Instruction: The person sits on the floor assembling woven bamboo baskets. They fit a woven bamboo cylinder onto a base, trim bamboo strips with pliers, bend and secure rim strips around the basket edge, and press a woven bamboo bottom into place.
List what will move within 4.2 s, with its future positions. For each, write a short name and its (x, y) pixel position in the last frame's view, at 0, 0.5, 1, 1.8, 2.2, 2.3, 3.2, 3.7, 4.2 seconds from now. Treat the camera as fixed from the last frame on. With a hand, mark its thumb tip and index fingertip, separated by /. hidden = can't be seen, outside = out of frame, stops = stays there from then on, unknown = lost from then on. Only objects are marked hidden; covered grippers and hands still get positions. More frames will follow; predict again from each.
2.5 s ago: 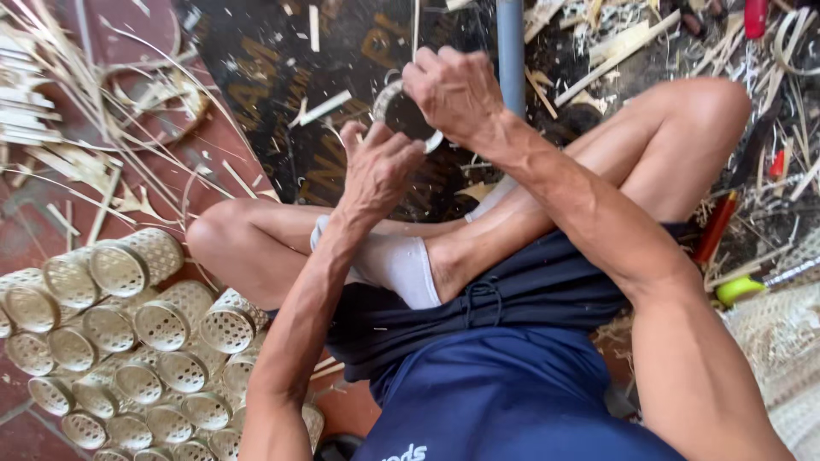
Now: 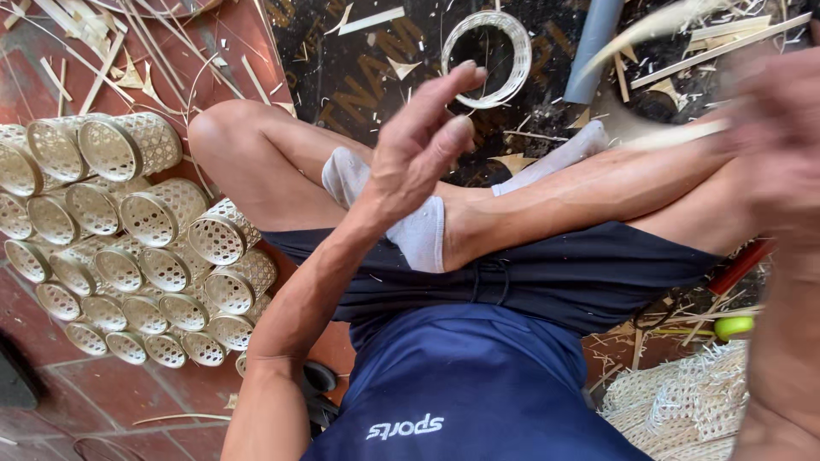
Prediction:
pale curved bamboo rim strip: (628, 45) (507, 71) (481, 9) (478, 10) (481, 14) stops
left hand: (462, 126)/(465, 75) (466, 165)/(479, 148) (457, 123)/(474, 98) (464, 112)/(475, 83) (477, 104)/(477, 95) (476, 106)/(476, 96) (472, 113)/(478, 87) (468, 117)/(477, 88) (463, 112)/(471, 87)
right hand: (655, 122)/(669, 90) (553, 165)/(539, 141) (525, 105)/(510, 85) (518, 99)/(508, 87) (519, 96)/(508, 86) (519, 94)/(508, 84) (521, 93)/(512, 84) (514, 102)/(504, 89) (509, 86)/(510, 91)

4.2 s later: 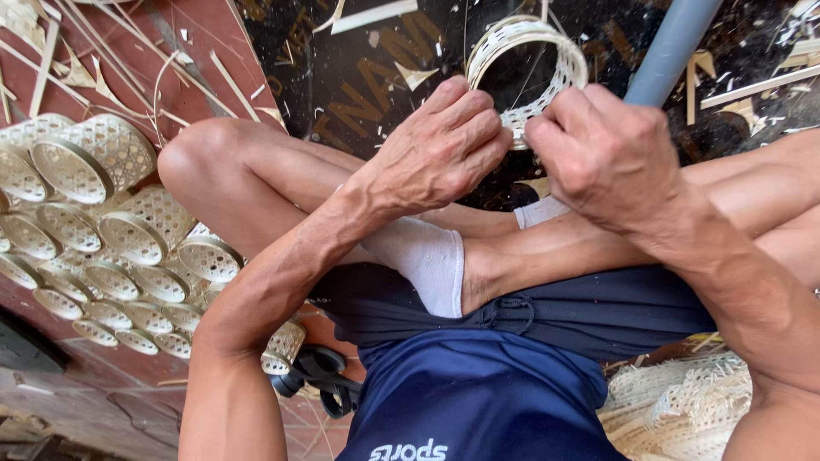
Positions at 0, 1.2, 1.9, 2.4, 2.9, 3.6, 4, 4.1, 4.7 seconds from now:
woven bamboo cylinder: (525, 79) (523, 78) (469, 223) (430, 297) (417, 385) (452, 437) (480, 426) (476, 427) (467, 430)
pale curved bamboo rim strip: (528, 35) (522, 39) (463, 195) (391, 254) (430, 360) (462, 379) (492, 387) (489, 392) (486, 417)
left hand: (488, 158)/(501, 131) (489, 162)/(511, 124) (454, 309)/(468, 284) (417, 335)/(423, 323) (393, 382)/(395, 363) outside outside outside outside
right hand: (549, 130)/(551, 137) (575, 126)/(565, 119) (496, 222)/(508, 180) (409, 268)/(407, 242) (455, 388)/(425, 349) outside outside outside outside

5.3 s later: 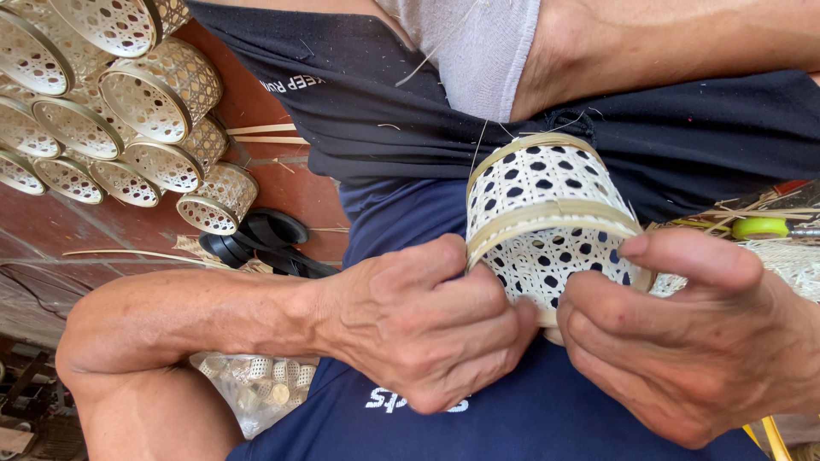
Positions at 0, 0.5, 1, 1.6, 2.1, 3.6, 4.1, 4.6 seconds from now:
woven bamboo cylinder: (551, 224) (557, 214) (570, 225) (554, 105) (561, 37) (446, 68) outside outside
pale curved bamboo rim strip: (553, 214) (564, 179) (582, 183) (590, 57) outside hidden hidden hidden
left hand: (467, 342)/(508, 306) (461, 297)/(489, 273) (443, 242)/(461, 235) (551, 229)/(554, 157) (547, 30)/outside (373, 100)/(353, 14) (448, 30)/outside outside
right hand: (605, 334)/(584, 319) (563, 305)/(557, 283) (571, 319)/(546, 286) (631, 72)/(642, 32) outside (511, 135)/(547, 91) (585, 44)/outside outside

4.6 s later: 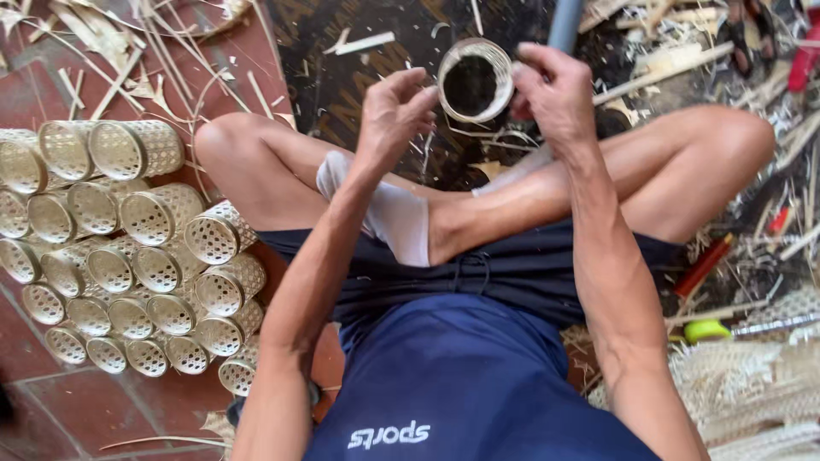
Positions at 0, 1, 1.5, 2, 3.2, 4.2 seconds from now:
woven bamboo cylinder: (475, 82) (457, 175) (465, 320) (463, 334) (459, 317) (454, 90)
left hand: (436, 90)/(432, 73) (432, 134)/(441, 120) (426, 269)/(449, 258) (434, 285)/(458, 283) (432, 299)/(433, 270) (417, 96)/(418, 67)
right hand: (510, 76)/(510, 57) (489, 149)/(484, 127) (488, 287)/(506, 263) (486, 302)/(514, 288) (500, 321)/(495, 280) (492, 86)/(492, 75)

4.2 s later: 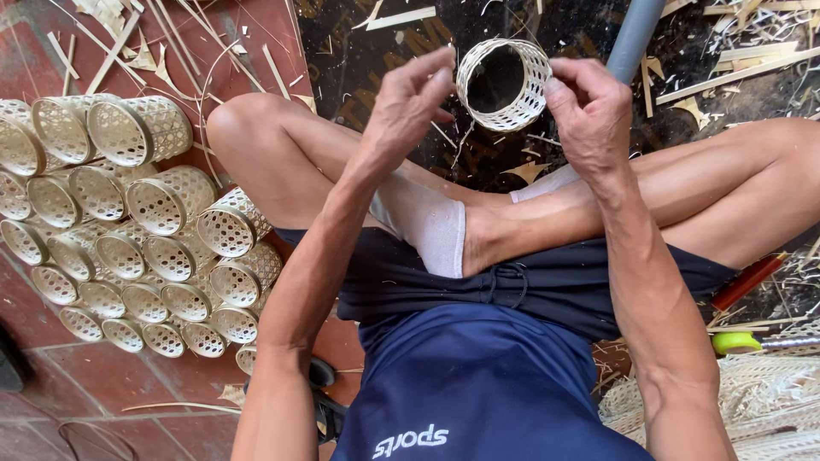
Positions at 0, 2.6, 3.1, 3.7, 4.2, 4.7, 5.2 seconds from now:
gray plastic pipe: (635, 36) outside (517, 200) (462, 196) (470, 231) (479, 254) (496, 280)
thin tan bamboo strip: hidden outside outside (576, 147) (614, 320) (600, 346) (574, 289)
left hand: (457, 87)/(459, 50) outside (561, 184)/(575, 130) (443, 196)/(459, 150) (432, 246)/(480, 226) (423, 283)/(479, 276) (435, 317)/(490, 306)
right hand: (547, 78)/(548, 65) outside outside (595, 142)/(602, 150) (629, 362)/(631, 339) (791, 408)/(751, 374) (708, 193)/(680, 210)

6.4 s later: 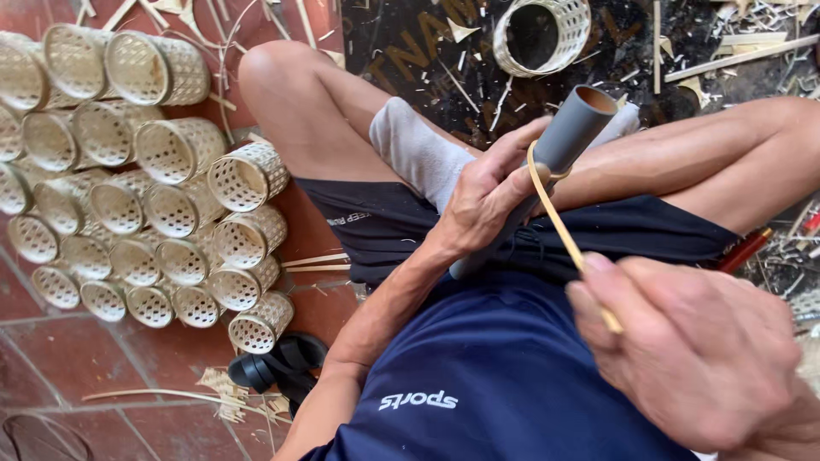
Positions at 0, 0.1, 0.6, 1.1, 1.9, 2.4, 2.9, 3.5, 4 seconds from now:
gray plastic pipe: (538, 177) (547, 183) (561, 220) (571, 223) (579, 194) (537, 149) (231, 6) outside outside
thin tan bamboo strip: (553, 218) (585, 247) (587, 255) (534, 230) (552, 203) (526, 180) (555, 87) (503, 142) (498, 180)
left hand: (542, 169)/(550, 123) (541, 187)/(555, 147) (522, 238)/(552, 222) (531, 241)/(569, 197) (537, 220)/(554, 159) (520, 178)/(532, 114) outside (507, 135)/(523, 114) (490, 176)/(491, 182)
right hand: (585, 285)/(601, 260) (626, 309)/(647, 284) (723, 275)/(704, 255) (564, 129)/(544, 121) (590, 231)/(661, 146) (580, 203)/(627, 95) (599, 84)/(598, 62) (542, 118)/(524, 117) (527, 172)/(536, 151)

